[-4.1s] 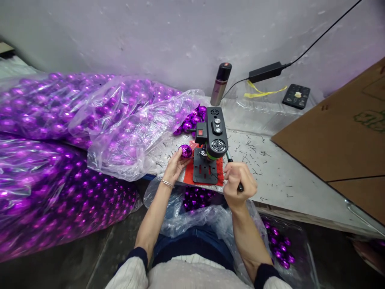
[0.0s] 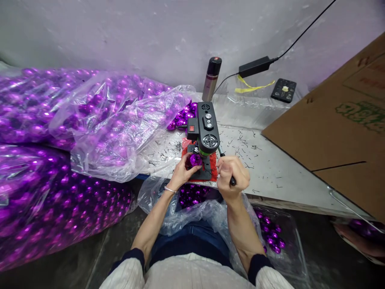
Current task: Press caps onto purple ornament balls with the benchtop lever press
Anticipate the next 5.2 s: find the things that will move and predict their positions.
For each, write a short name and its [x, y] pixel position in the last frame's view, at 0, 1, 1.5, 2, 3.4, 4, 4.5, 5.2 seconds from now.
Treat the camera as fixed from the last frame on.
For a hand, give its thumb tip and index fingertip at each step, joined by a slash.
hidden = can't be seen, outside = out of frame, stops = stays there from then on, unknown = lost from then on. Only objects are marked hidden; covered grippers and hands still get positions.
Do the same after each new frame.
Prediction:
black-handled press lever: [227, 167] [221, 170] [220, 171] [219, 171] [223, 168] [227, 166] [226, 167] [221, 170]
shiny purple ornament ball: hidden hidden hidden hidden hidden [188, 159] [198, 162] [201, 162]
right hand: [223, 163]/[216, 173] [218, 176]/[212, 180] [217, 179]/[211, 181] [218, 177]/[212, 181] [220, 171]/[215, 180] [223, 163]/[217, 175] [222, 166]/[215, 175] [218, 175]/[212, 179]

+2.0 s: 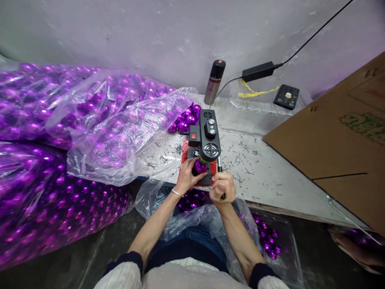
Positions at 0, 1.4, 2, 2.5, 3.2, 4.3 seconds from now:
black-handled press lever: [221, 177] [225, 176] [230, 174] [229, 175] [223, 177] [232, 171]
shiny purple ornament ball: hidden hidden [189, 162] [199, 166] [202, 166] [200, 171]
right hand: [220, 184]/[213, 187] [222, 178]/[216, 187] [226, 171]/[219, 182] [224, 174]/[217, 183] [219, 182]/[213, 186] [229, 170]/[220, 180]

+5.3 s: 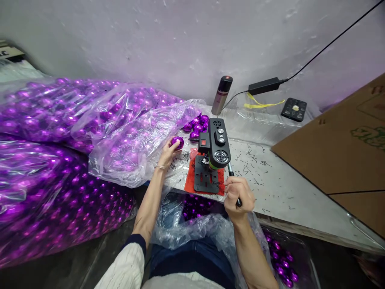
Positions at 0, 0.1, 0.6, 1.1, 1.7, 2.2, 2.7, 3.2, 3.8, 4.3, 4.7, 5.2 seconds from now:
black-handled press lever: [234, 184] [234, 183] [239, 181] [238, 182] [237, 183] [236, 182] [233, 184] [231, 185] [226, 185] [237, 182] stops
shiny purple ornament ball: [177, 143] [178, 151] [198, 171] [205, 172] [200, 168] [207, 173] [208, 173] [209, 174] [208, 174] [210, 204] hidden hidden
left hand: [181, 142]/[177, 136] [178, 148]/[177, 143] [201, 171]/[197, 166] [209, 177]/[204, 164] [203, 173]/[197, 163] [211, 180]/[207, 166] [213, 181]/[207, 167] [213, 181]/[208, 167] [212, 180]/[206, 166] [213, 215]/[209, 192] [196, 141]/[193, 137] [193, 142]/[193, 143]
right hand: [229, 185]/[223, 193] [229, 185]/[223, 193] [234, 178]/[228, 188] [232, 181]/[226, 190] [232, 183]/[226, 191] [232, 183]/[225, 190] [229, 188]/[222, 192] [228, 193]/[220, 194] [225, 193]/[217, 195] [234, 180]/[226, 190] [232, 183]/[225, 193] [232, 183]/[224, 192]

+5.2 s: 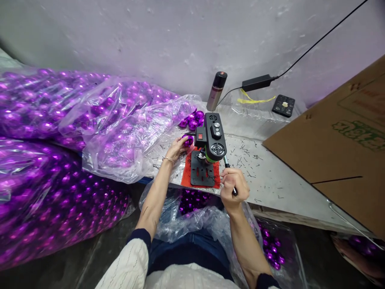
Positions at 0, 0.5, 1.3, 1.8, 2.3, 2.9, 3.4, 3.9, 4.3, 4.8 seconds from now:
shiny purple ornament ball: [188, 141] [197, 165] [197, 166] [203, 168] [204, 169] [204, 169] [203, 190] hidden hidden hidden
shiny purple ornament ball: hidden hidden hidden hidden hidden hidden hidden [191, 122] [192, 128] [188, 160]
left hand: [189, 138]/[189, 139] [201, 169]/[196, 158] [200, 171]/[195, 160] [207, 175]/[202, 161] [208, 176]/[203, 162] [209, 177]/[203, 162] [205, 201]/[204, 184] [196, 123]/[190, 122] [193, 123]/[192, 126] [185, 157]/[186, 156]
right hand: [227, 175]/[220, 184] [234, 166]/[227, 179] [232, 169]/[223, 179] [230, 172]/[222, 180] [225, 180]/[219, 185] [221, 188]/[214, 189] [229, 175]/[223, 184] [228, 181]/[221, 189] [227, 181]/[220, 188] [232, 169]/[225, 182]

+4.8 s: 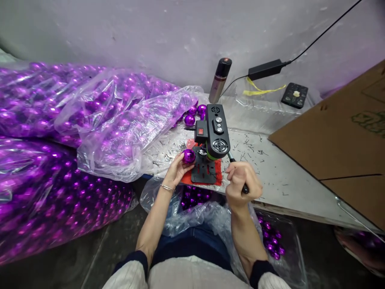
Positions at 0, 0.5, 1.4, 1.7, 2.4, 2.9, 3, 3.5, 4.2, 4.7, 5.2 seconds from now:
black-handled press lever: [238, 173] [236, 172] [236, 174] [235, 174] [235, 174] [228, 175] [229, 175] [227, 175] [235, 173] stops
shiny purple ornament ball: [188, 157] [188, 164] [205, 166] [205, 164] [206, 165] [205, 165] [205, 165] [206, 165] [204, 183] hidden hidden
shiny purple ornament ball: hidden [187, 133] [187, 133] [187, 133] [187, 133] [187, 133] [187, 133] [187, 133] [187, 133] [185, 134] [183, 152]
left hand: [185, 154]/[187, 153] [192, 167]/[185, 156] [208, 174]/[205, 158] [208, 174]/[204, 156] [209, 173]/[205, 156] [209, 174]/[205, 157] [209, 174]/[205, 158] [209, 174]/[205, 157] [209, 195]/[204, 174] [185, 137]/[187, 130] [184, 151]/[179, 143]
right hand: [235, 169]/[227, 182] [233, 170]/[224, 180] [230, 172]/[224, 181] [230, 171]/[224, 181] [229, 173]/[223, 182] [227, 181]/[219, 185] [227, 183]/[218, 185] [225, 185]/[217, 186] [232, 172]/[225, 183] [229, 175]/[223, 184] [230, 174]/[224, 184]

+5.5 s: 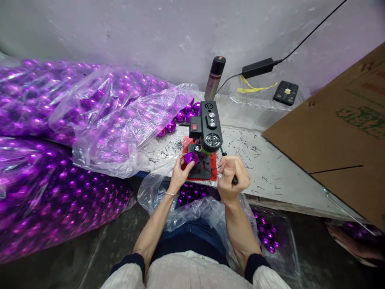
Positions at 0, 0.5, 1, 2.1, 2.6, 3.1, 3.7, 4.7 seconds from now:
shiny purple ornament ball: [191, 159] [200, 162] [201, 160] [201, 161] hidden hidden hidden hidden
shiny purple ornament ball: [171, 126] [171, 126] [171, 126] [171, 126] [171, 126] [176, 129] [196, 158] hidden
left hand: [193, 161]/[188, 154] [203, 168]/[197, 155] [204, 169]/[198, 155] [203, 168]/[197, 154] [185, 155]/[179, 142] [181, 130]/[176, 126] [200, 163]/[193, 154] unknown
right hand: [226, 163]/[219, 174] [223, 165]/[218, 176] [221, 173]/[213, 178] [224, 165]/[216, 173] [222, 168]/[216, 178] [222, 168]/[215, 178] [228, 160]/[220, 170] [224, 165]/[218, 174]

